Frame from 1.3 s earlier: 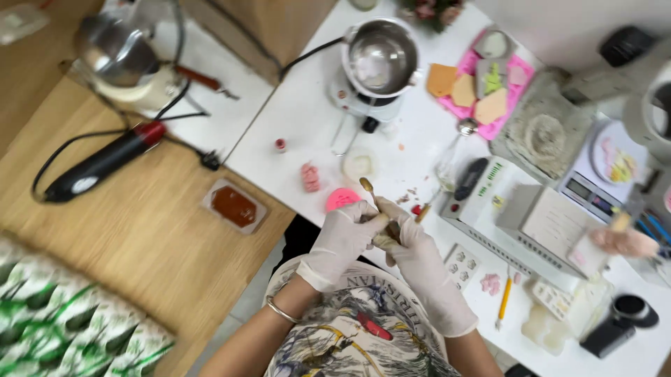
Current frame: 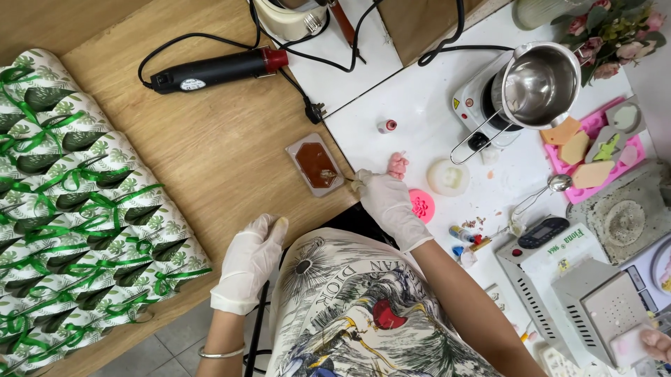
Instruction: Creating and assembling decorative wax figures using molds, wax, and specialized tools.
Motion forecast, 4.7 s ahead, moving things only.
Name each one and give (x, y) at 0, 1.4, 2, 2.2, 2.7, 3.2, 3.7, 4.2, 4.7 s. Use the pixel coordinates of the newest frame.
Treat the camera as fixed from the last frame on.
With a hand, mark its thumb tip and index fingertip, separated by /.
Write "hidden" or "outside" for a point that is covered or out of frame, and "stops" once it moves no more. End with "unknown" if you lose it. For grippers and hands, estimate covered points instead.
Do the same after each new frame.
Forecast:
long gold spoon: (348, 181) (351, 180) (361, 184) (373, 182) (471, 218) (553, 268) (573, 229) (648, 7) (575, 15)
left hand: (284, 221)/(279, 223) (290, 224)/(282, 224) (296, 224)/(287, 224) (298, 220)/(290, 221) (455, 225)/(458, 196) (540, 278)/(545, 265) (571, 236)/(576, 226) (643, 2)/outside outside
right hand: (360, 186)/(360, 183) (361, 185)/(363, 183) (367, 190)/(368, 188) (381, 193)/(379, 187) (467, 238)/(494, 218) (549, 290)/(571, 278) (559, 253)/(555, 246) (638, 30)/(635, 31) (598, 6)/(601, 8)

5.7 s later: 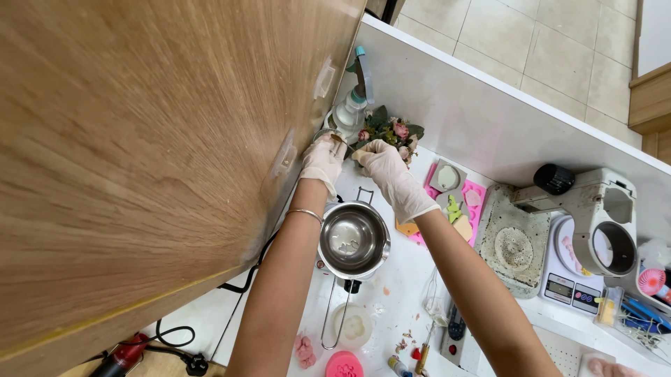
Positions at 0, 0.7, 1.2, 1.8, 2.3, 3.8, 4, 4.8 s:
long gold spoon: (351, 148) (349, 139) (350, 141) (350, 149) (366, 151) (467, 329) outside outside
left hand: (328, 140)/(328, 132) (353, 140)/(354, 134) (346, 130)/(353, 124) (341, 131)/(340, 131) (336, 142)/(333, 140) (336, 270)/(304, 226) (287, 351)/(275, 310) (329, 360)/(319, 348)
right hand: (355, 151)/(358, 154) (352, 149)/(349, 152) (356, 154)/(353, 149) (355, 157)/(359, 158) (371, 158)/(371, 163) (479, 354)/(485, 329) outside outside

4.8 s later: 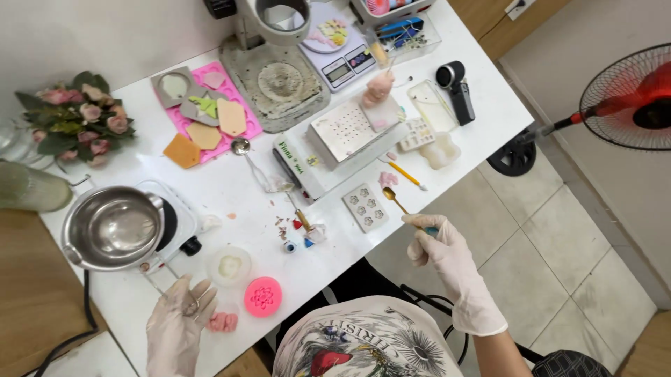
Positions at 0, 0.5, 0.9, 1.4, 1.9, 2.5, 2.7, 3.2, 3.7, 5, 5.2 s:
long gold spoon: (406, 212) (463, 173) (491, 134) (448, 114) (430, 113) (428, 114) (434, 109) (494, 78) (455, 118) (174, 188) (183, 195)
steel melting pot with wire handle: (112, 227) (151, 207) (133, 212) (148, 206) (158, 199) stops
small pale pink wax piece: (381, 124) (381, 124) (381, 124) (381, 124) (381, 124) (381, 124) (398, 121) (395, 118) (353, 139) (189, 256) (199, 250)
left hand: (180, 285)/(185, 282) (187, 239)/(201, 249) (183, 247)/(201, 254) (187, 244)/(199, 255) (252, 229)/(234, 224) (408, 110)/(406, 101) (411, 111)/(411, 100) (404, 99)/(403, 97) (353, 144)/(349, 137) (165, 280)/(153, 269) (174, 272)/(164, 263)
right hand: (418, 233)/(408, 220) (472, 173)/(452, 180) (514, 128)/(483, 133) (436, 111)/(436, 98) (417, 110)/(418, 96) (421, 119)/(420, 98) (425, 112)/(425, 95) (508, 65)/(470, 80) (483, 94)/(465, 117) (175, 179)/(177, 185) (181, 187)/(183, 193)

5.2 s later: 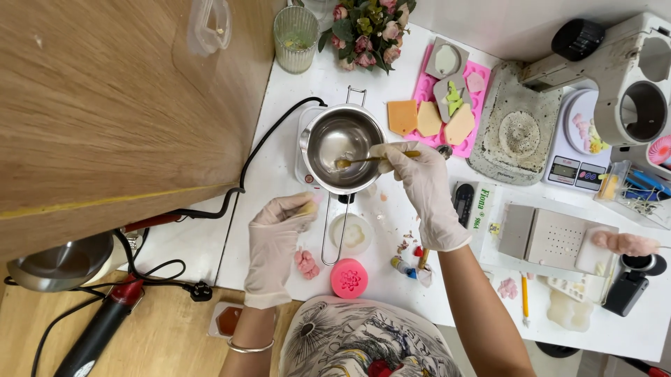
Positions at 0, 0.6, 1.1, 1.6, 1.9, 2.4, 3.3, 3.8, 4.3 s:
long gold spoon: (375, 158) (390, 156) (384, 169) (411, 185) (396, 193) (395, 169) (381, 175) (389, 160) (388, 164)
steel melting pot with wire handle: (344, 149) (344, 149) (344, 149) (344, 149) (344, 149) (344, 149) (344, 149) (350, 155) (354, 157)
small pale pink wax piece: (316, 197) (327, 201) (314, 190) (339, 174) (341, 174) (332, 201) (407, 251) hidden hidden
left hand: (311, 212)/(307, 197) (321, 214)/(321, 203) (302, 204)/(301, 187) (330, 188)/(328, 169) (335, 186)/(332, 166) (324, 212)/(323, 200) (393, 259)/(398, 247) (378, 275)/(380, 263) (370, 272)/(371, 265)
right hand: (384, 152)/(374, 154) (397, 156)/(389, 153) (412, 157)/(397, 160) (444, 181)/(427, 180) (423, 211)/(420, 195) (420, 160)/(401, 162) (402, 171)/(386, 171) (407, 149)/(392, 154) (415, 152)/(397, 158)

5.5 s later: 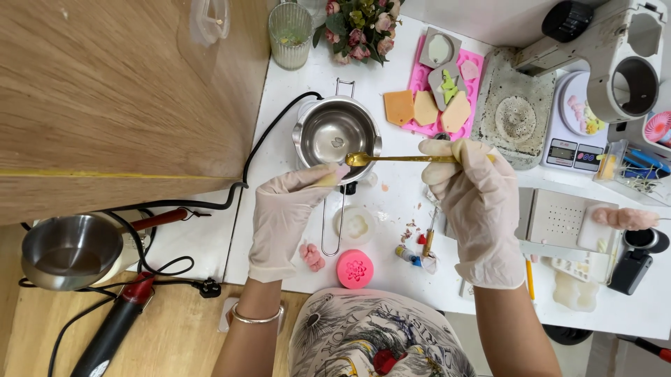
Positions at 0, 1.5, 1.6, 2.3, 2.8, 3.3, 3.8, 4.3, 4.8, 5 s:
long gold spoon: (414, 158) (340, 158) (348, 138) stops
small pale pink wax piece: (342, 170) (360, 165) (378, 174) (550, 234) (625, 221) (622, 200) (628, 202) (609, 201) (623, 198) (625, 199)
left hand: (338, 182)/(337, 170) (355, 184)/(352, 163) (376, 192)/(375, 168) (591, 256)/(579, 239) outside/(663, 217) (657, 203)/(664, 200) (655, 188)/outside (626, 194)/(642, 189) (649, 187)/(669, 186) (651, 185)/outside
right hand: (476, 146)/(456, 153) (371, 158)/(365, 157) (394, 172)/(398, 154) (637, 284)/(614, 285) outside outside outside (644, 223)/(661, 196) (649, 212)/(666, 193) (659, 212)/outside

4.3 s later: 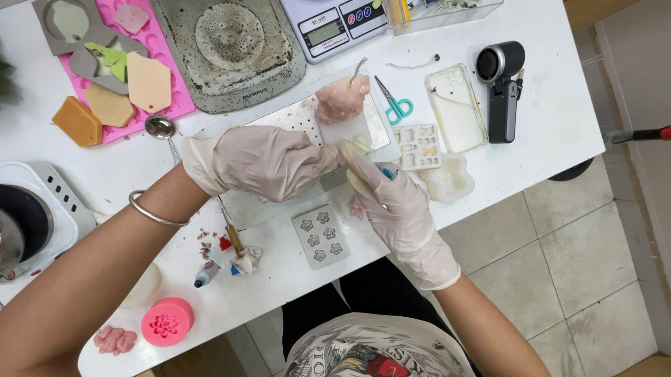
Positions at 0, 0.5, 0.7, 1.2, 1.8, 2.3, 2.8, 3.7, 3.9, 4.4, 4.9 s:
long gold spoon: (6, 263) (6, 263) (6, 263) (6, 263) (6, 263) (6, 263) (6, 263) (6, 263) (6, 263) (49, 258) (26, 254)
steel melting pot with wire handle: (7, 241) (7, 241) (7, 241) (7, 241) (7, 241) (7, 241) (7, 241) (7, 241) (7, 241) (7, 241) (41, 253)
small pale pink wax piece: (340, 157) (341, 153) (340, 155) hidden hidden hidden (354, 196) stops
pink wax figure with wick: (342, 98) (342, 98) (342, 98) (342, 98) (342, 98) (342, 98) (342, 98) (244, 260) (154, 346) (103, 344) (129, 324)
left hand: (300, 172)/(310, 159) (306, 159)/(321, 148) (303, 156)/(327, 142) (333, 171)/(342, 143) (334, 176)/(344, 148) (333, 191)/(342, 159) (312, 207)/(308, 169) outside/(158, 316) outside outside outside/(54, 356)
right hand: (351, 186)/(346, 148) (344, 175)/(343, 146) (348, 172)/(350, 139) (347, 177)/(346, 147) (374, 170)/(378, 138) (449, 185)/(449, 166) (407, 157)/(442, 89) (117, 360)/(138, 330) (78, 317)/(101, 275) (2, 289)/(33, 278) outside

